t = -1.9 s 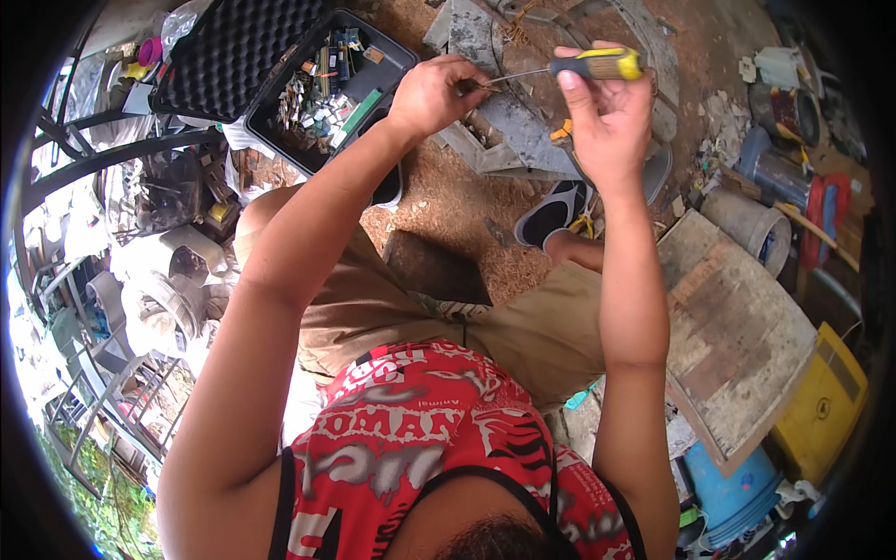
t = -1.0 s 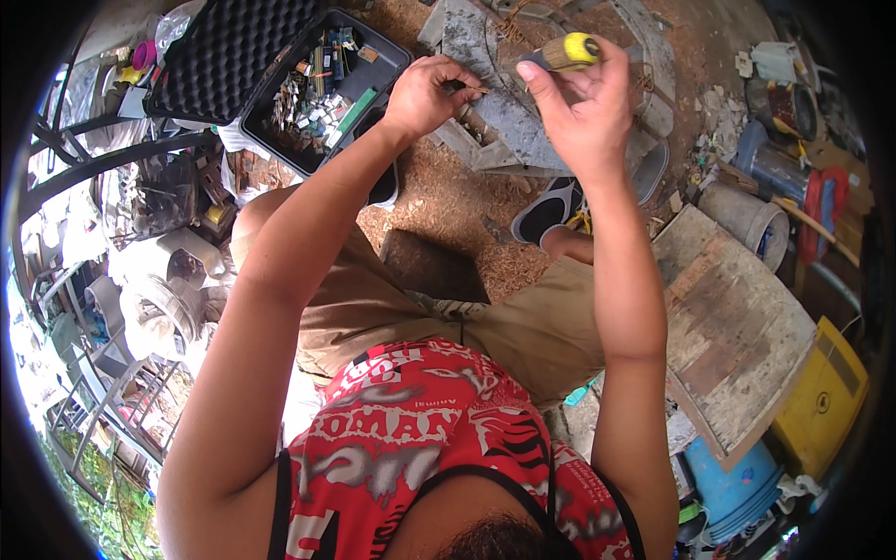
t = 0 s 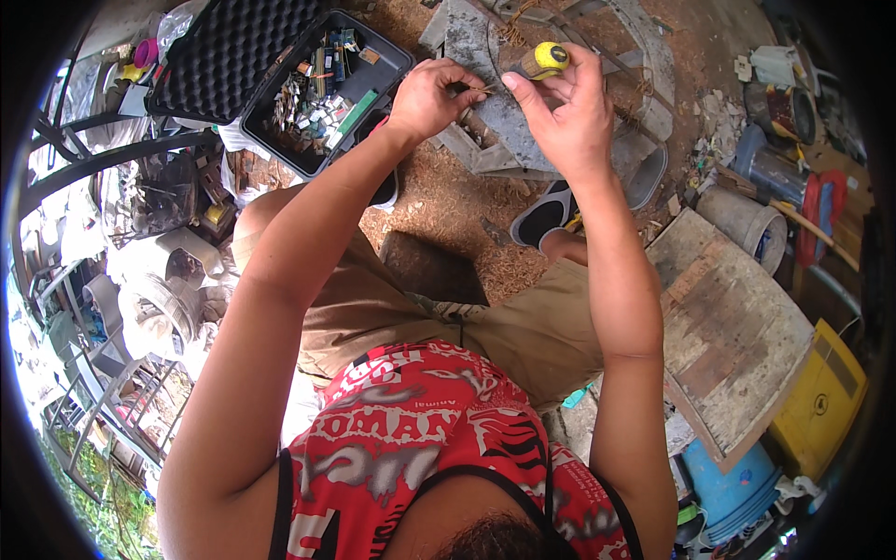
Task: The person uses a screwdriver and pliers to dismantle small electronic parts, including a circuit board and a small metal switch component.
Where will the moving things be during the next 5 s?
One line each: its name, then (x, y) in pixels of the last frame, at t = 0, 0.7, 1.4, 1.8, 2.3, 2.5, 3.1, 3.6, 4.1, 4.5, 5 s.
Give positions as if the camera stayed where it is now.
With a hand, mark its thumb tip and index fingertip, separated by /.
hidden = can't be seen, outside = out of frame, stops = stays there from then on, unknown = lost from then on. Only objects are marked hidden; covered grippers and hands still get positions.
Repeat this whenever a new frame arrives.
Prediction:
yellow and black screwdriver: (533, 66) (515, 49) (519, 56) (519, 60) (526, 59) (523, 70) (523, 123) (556, 143) (559, 152) (562, 151) (589, 115)
orange and black pliers: hidden hidden hidden (611, 62) (644, 67) (665, 106) (628, 123) (583, 146) stops
small brown circuit board with metal switch: (475, 88) (475, 85) (475, 85) (476, 85) (480, 82) (479, 86) (475, 30) (475, 31) (485, 39) (500, 37) (531, 85)
left hand: (480, 97)/(474, 83) (489, 90)/(477, 82) (491, 91)/(479, 85) (494, 92)/(480, 87) (495, 89)/(480, 84) (492, 94)/(477, 88) (471, 44)/(471, 32) (472, 35)/(485, 13) (484, 41)/(492, 24) (498, 54)/(513, 11) (523, 91)/(541, 62)
right hand: (505, 78)/(549, 48) (512, 82)/(572, 26) (718, 97)/(741, 67) (593, 117)/(632, 52) (594, 105)/(653, 40) (607, 117)/(648, 86) (579, 128)/(562, 89) (560, 162)/(540, 123) (555, 164)/(548, 127) (560, 165)/(555, 124) (552, 119)/(565, 70)

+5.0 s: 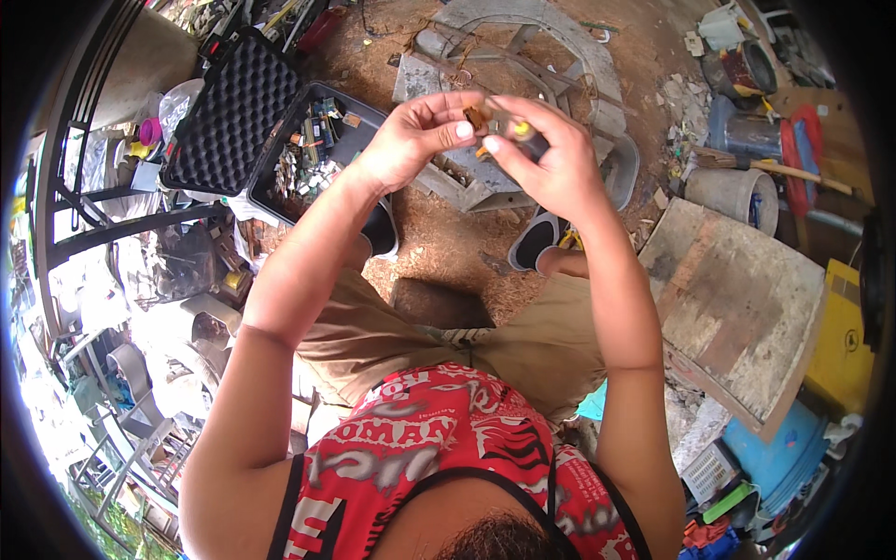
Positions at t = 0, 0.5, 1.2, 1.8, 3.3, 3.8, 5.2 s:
yellow and black screwdriver: (521, 130) (515, 128) (529, 108) (526, 117) (530, 105) (527, 102) (630, 262)
small brown circuit board with metal switch: (476, 119) (489, 129) (490, 109) (470, 88) (486, 110) (483, 103) hidden
left hand: (468, 126)/(482, 97) (479, 131)/(492, 119) (470, 108)/(495, 98) (469, 109)/(474, 67) (476, 114)/(486, 84) (477, 119)/(484, 88) (218, 129)/(216, 122)
right hand: (492, 142)/(492, 99) (490, 137)/(485, 107) (495, 116)/(503, 91) (493, 113)/(505, 103) (498, 106)/(499, 108) (490, 109)/(495, 106) (628, 263)/(632, 263)

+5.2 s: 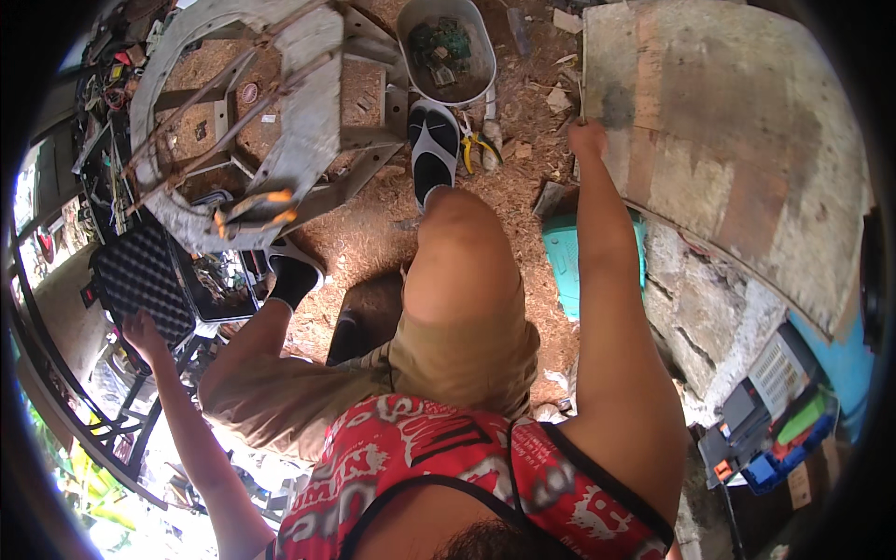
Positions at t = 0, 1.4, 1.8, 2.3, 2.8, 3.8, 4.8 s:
yellow and black screwdriver: (581, 119) (309, 77) (284, 269) (286, 271) (285, 270) (284, 270) (249, 287)
small orange circuit board piece: hidden hidden hidden hidden hidden (201, 285) (164, 202)
left hand: (140, 312)/(137, 305) (248, 339)/(241, 334) (235, 299)/(232, 295) (226, 275)/(218, 272) (230, 263)/(213, 275) (206, 279)/(208, 280) (176, 185)/(183, 180)
right hand: (578, 123)/(586, 118) (320, 110)/(270, 63) (290, 276)/(266, 257) (293, 276)/(271, 259) (293, 274)/(271, 258) (292, 275)/(269, 258) (259, 292)/(230, 276)

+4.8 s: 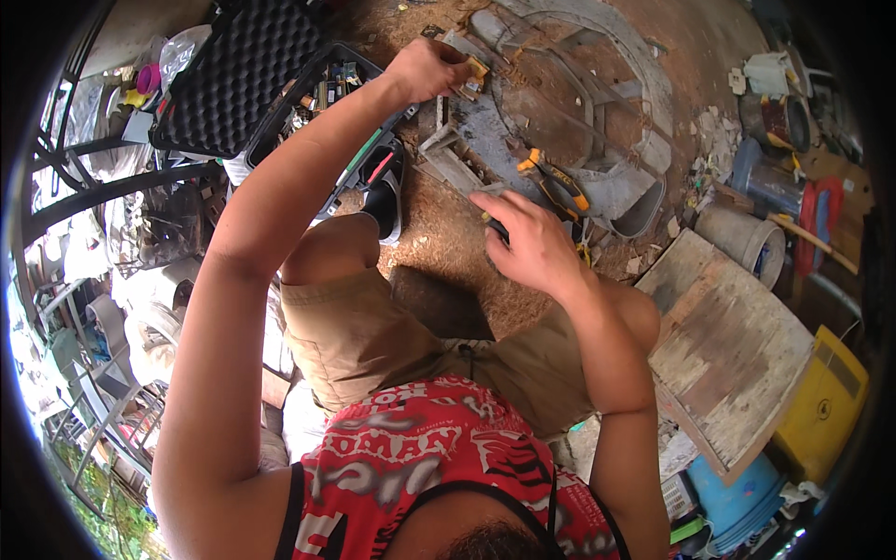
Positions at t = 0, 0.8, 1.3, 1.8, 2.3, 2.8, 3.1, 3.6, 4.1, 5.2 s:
yellow and black screwdriver: (491, 223) (500, 234) (489, 247) (490, 240) (562, 135) (569, 134) (589, 129) (544, 151) (545, 153) (572, 131)
small amber circuit board with metal component: hidden hidden hidden (315, 96) (469, 128) (490, 144) (507, 128) (508, 139) (512, 143) (493, 137)
left hand: (474, 68)/(459, 66) (312, 79)/(305, 76) (309, 105)/(308, 105) (317, 104)/(309, 98) (471, 135)/(468, 118) (483, 147)/(493, 135) (494, 134)/(506, 119) (491, 144)/(500, 131) (501, 149)/(504, 137) (484, 141)/(488, 132)
right hand: (495, 235)/(478, 195) (501, 241)/(482, 203) (496, 255)/(473, 219) (494, 250)/(478, 217) (536, 140)/(533, 106) (565, 151)/(566, 109) (583, 145)/(582, 106) (524, 160)/(524, 129) (525, 150)/(530, 136) (540, 134)/(556, 114)

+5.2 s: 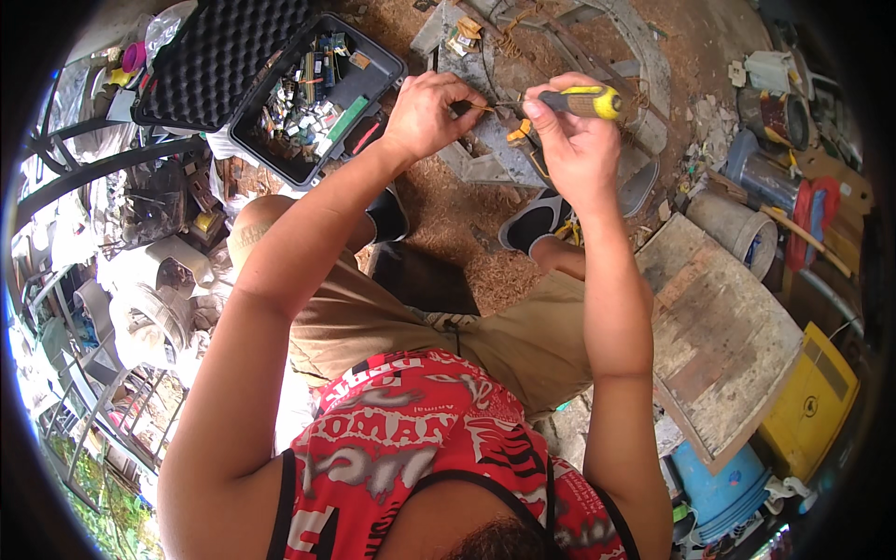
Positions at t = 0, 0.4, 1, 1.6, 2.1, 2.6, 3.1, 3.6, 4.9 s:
yellow and black screwdriver: (564, 101) (552, 97) (566, 98) (542, 93) (528, 90) (531, 82) (524, 84) (524, 76) (538, 168)
orange and black pliers: (531, 146) (531, 146) (531, 146) (531, 146) (531, 146) (531, 146) (630, 115) (665, 128) (571, 181)
small amber circuit board with metal component: (482, 106) (483, 108) (483, 108) (482, 108) (471, 108) (480, 104) (477, 103) (480, 101) (496, 94)
left hand: (472, 111)/(476, 102) (475, 115)/(479, 103) (476, 114)/(479, 104) (477, 114)/(479, 103) (488, 119)/(476, 103) (493, 112)/(480, 106) (492, 113)/(477, 105) (493, 112)/(478, 105) (493, 102)/(492, 84)
right hand: (530, 101)/(548, 83) (511, 98)/(536, 89) (509, 98)/(539, 84) (504, 97)/(532, 87) (488, 97)/(520, 81) (521, 128)/(591, 62) (612, 148)/(633, 120) (600, 156)/(651, 91) (532, 199)/(531, 146)

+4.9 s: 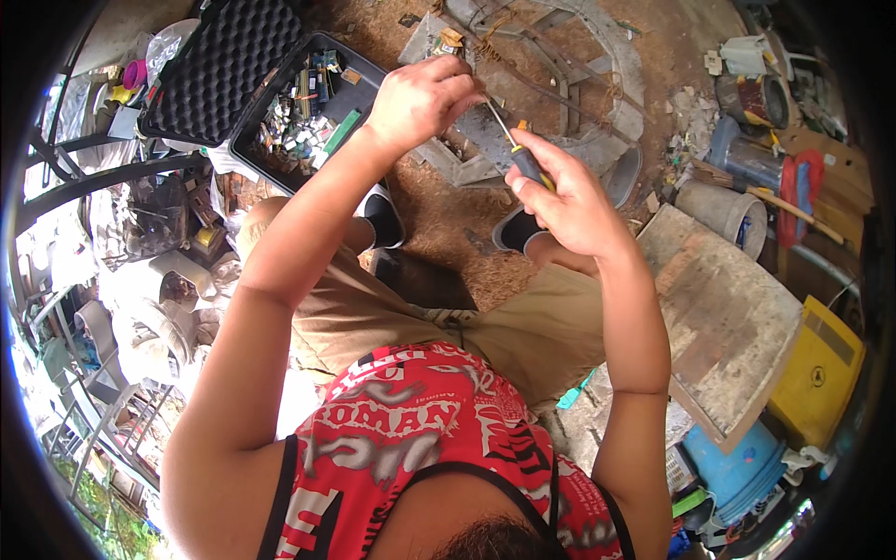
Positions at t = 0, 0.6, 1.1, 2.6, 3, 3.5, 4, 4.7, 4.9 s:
yellow and black screwdriver: (521, 154) (534, 148) (540, 145) (538, 140) (569, 116) (562, 154) (549, 148) (543, 146) (555, 142)
small amber circuit board with metal component: (479, 92) (468, 56) (472, 71) (460, 59) (466, 80) (450, 53) (459, 63) (478, 67) (481, 80)
left hand: (477, 101)/(475, 84) (455, 59)/(472, 38) (478, 85)/(481, 56) (461, 67)/(473, 44) (473, 91)/(475, 91) (424, 48)/(473, 36) (438, 66)/(486, 51) (479, 79)/(499, 58) (481, 82)/(499, 70)
right hand: (518, 182)/(513, 136) (532, 171)/(528, 129) (545, 158)/(536, 126) (544, 165)/(533, 117) (578, 129)/(555, 107) (567, 172)/(558, 127) (556, 172)/(543, 126) (552, 176)/(539, 127) (565, 166)/(547, 119)

